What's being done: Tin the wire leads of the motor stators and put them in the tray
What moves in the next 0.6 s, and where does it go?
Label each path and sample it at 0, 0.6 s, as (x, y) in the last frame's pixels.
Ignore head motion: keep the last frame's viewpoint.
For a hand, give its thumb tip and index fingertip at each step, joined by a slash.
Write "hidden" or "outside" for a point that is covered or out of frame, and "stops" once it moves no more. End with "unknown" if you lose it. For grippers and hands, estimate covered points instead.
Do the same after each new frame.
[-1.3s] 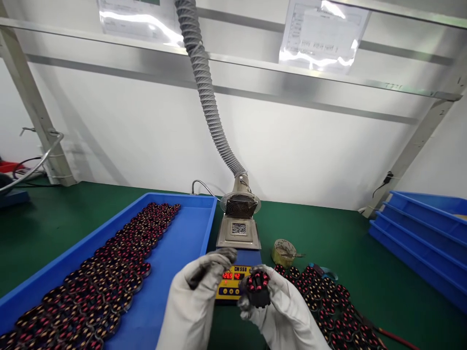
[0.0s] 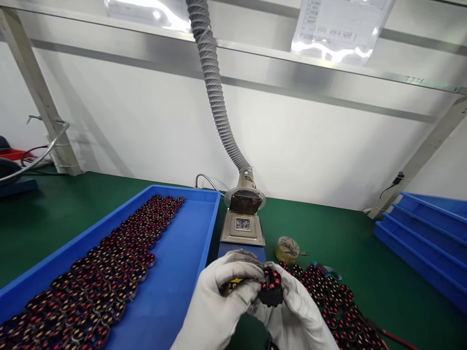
left hand: (257, 282)/(264, 284) (238, 262)/(237, 257)
right hand: (282, 281)/(268, 266) (264, 296)/(275, 289)

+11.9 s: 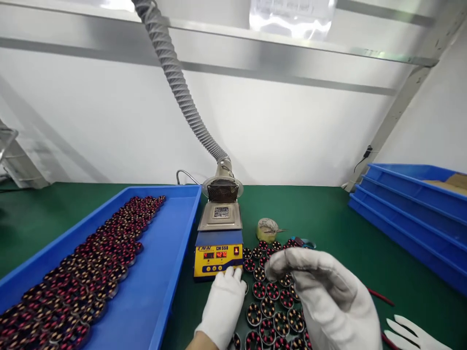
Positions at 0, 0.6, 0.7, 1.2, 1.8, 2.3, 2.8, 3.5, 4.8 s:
motor stator with copper windings: hidden (248, 257) (236, 255) (231, 265) (221, 256) (214, 264) (214, 265) (217, 264) (221, 267)
left hand: (231, 288)/(242, 285) (226, 268)/(241, 246) (221, 266)/(229, 247) (218, 276)/(228, 264) (206, 262)/(218, 257) (215, 264)/(219, 254) (201, 251)/(198, 253) (195, 254)/(193, 245) (199, 252)/(198, 235)
right hand: (302, 276)/(291, 261) (224, 262)/(242, 235) (221, 266)/(238, 238) (263, 239)/(257, 249) (220, 263)/(221, 243) (219, 258)/(211, 247) (225, 254)/(217, 247) (227, 256)/(211, 254) (222, 275)/(226, 268)

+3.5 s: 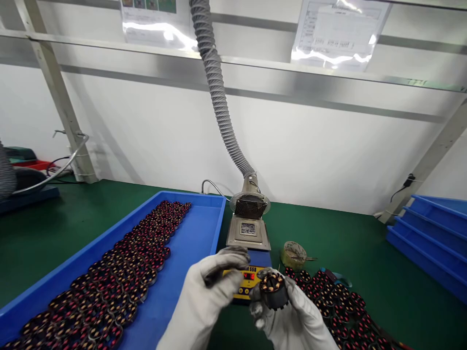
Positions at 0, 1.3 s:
left hand: (250, 275)/(251, 265) (258, 274)/(249, 254)
right hand: (287, 284)/(264, 277) (268, 302)/(288, 297)

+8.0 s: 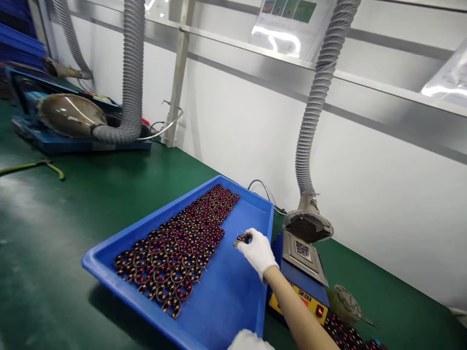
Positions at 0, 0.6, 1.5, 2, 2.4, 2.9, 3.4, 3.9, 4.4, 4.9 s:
motor stator with copper windings: (244, 239) (225, 224) stops
motor stator with copper windings: hidden hidden hidden (412, 333) outside (409, 349) (402, 343) (399, 343) (399, 341) (390, 344)
right hand: (235, 241)/(241, 241) (260, 230)/(259, 219) outside outside/(411, 317) outside/(424, 349) outside/(454, 344) (415, 346)/(375, 312) (404, 342)/(372, 314) (427, 344)/(382, 314) (372, 314)/(363, 314)

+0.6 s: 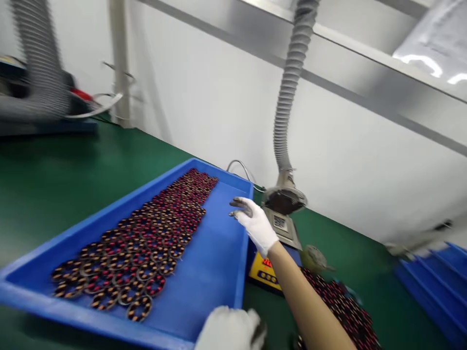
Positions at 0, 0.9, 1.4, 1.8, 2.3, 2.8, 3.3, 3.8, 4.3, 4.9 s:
motor stator with copper windings: hidden hidden (370, 287) (367, 304) (366, 302) (362, 298) (359, 300) (359, 297) (351, 300) (353, 288)
right hand: (236, 213)/(235, 202) outside (386, 300)/(370, 273) (386, 330)/(379, 299) (426, 313)/(401, 289) (372, 299)/(340, 274) (363, 297)/(338, 276) (382, 296)/(346, 275) (338, 275)/(330, 276) (361, 296)/(349, 272)

